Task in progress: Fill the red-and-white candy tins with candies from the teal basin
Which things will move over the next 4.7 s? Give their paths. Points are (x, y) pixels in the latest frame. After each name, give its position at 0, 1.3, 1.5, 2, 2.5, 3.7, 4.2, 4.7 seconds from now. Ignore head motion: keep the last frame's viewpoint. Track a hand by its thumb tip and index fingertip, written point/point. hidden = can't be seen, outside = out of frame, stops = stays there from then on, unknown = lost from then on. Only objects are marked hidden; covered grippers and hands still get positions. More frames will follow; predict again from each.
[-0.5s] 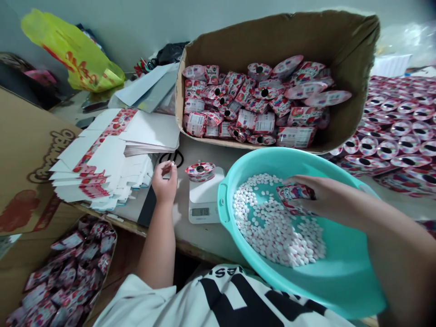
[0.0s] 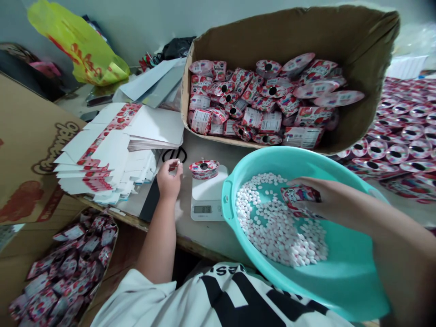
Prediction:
red-and-white candy tin: (204, 168) (204, 168) (204, 168) (204, 168) (204, 168) (210, 158) outside outside
red-and-white candy tin: (300, 199) (299, 197) (298, 197) (298, 197) (298, 197) (359, 182) hidden hidden
left hand: (180, 164)/(178, 160) (188, 168)/(186, 167) (195, 170)/(194, 168) (200, 173)/(201, 165) (180, 167)/(179, 156) (211, 169)/(201, 147) outside unknown

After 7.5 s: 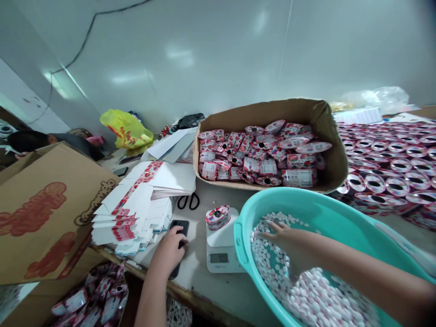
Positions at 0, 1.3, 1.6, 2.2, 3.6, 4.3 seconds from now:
red-and-white candy tin: (218, 217) (218, 217) (218, 217) (218, 217) (216, 211) (236, 206)
left hand: (183, 243)/(188, 243) (211, 207)/(214, 205) (211, 207)/(215, 205) (208, 201)/(212, 200) (221, 219)/(216, 205) (232, 212)/(240, 196)

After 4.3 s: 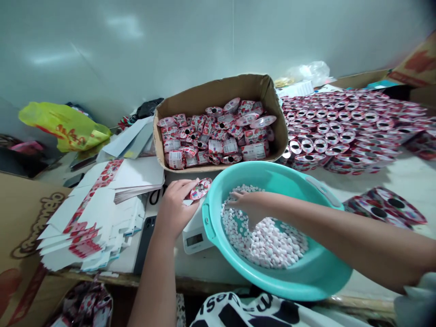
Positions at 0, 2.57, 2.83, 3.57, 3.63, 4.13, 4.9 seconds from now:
red-and-white candy tin: (198, 191) (191, 203) stops
red-and-white candy tin: (175, 160) (223, 211) (161, 211) (153, 216) (152, 216) (151, 218) (149, 220)
left hand: (195, 197)/(201, 180) (237, 215)/(222, 207) (168, 211)/(158, 213) (153, 214)/(150, 217) (151, 214)/(150, 217) (152, 216)/(147, 220) (149, 217)/(144, 223)

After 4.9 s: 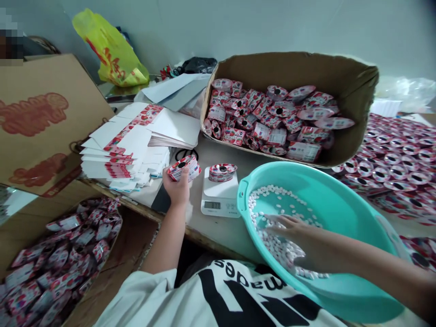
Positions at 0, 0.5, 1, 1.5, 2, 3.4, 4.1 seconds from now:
red-and-white candy tin: (183, 169) (318, 226) (297, 200) (294, 177) (288, 179) (298, 179) (300, 182)
left hand: (186, 166)/(176, 170) (337, 249)/(323, 213) (316, 209)/(296, 187) (301, 190)/(295, 171) (300, 187)/(293, 174) (310, 190)/(305, 172) (310, 193)/(307, 175)

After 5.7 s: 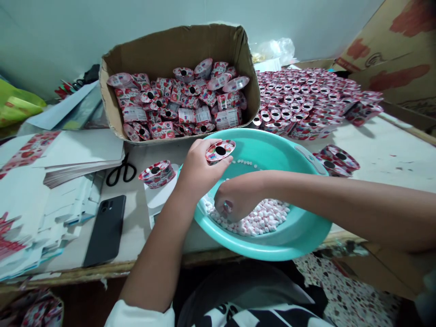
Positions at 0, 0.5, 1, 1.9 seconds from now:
red-and-white candy tin: (220, 151) (220, 151) (221, 151) (387, 216)
left hand: (229, 158)/(224, 143) (229, 159)/(223, 143) (232, 156)/(224, 143) (210, 208)/(207, 197)
right hand: (235, 216)/(228, 219) (230, 215)/(211, 208) (237, 170)/(229, 162) (385, 227)/(401, 204)

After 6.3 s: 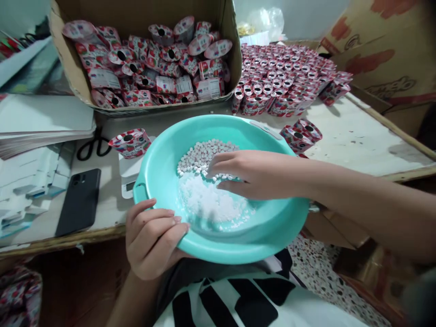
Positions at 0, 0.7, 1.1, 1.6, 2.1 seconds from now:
left hand: (199, 234)/(186, 227) (187, 228)/(187, 227) (182, 220)/(185, 230) (181, 221)/(185, 228) (180, 214)/(186, 226)
right hand: (221, 185)/(211, 182) (194, 182)/(180, 179) (195, 176)/(182, 177) (199, 169)/(189, 173) (193, 166)/(189, 169)

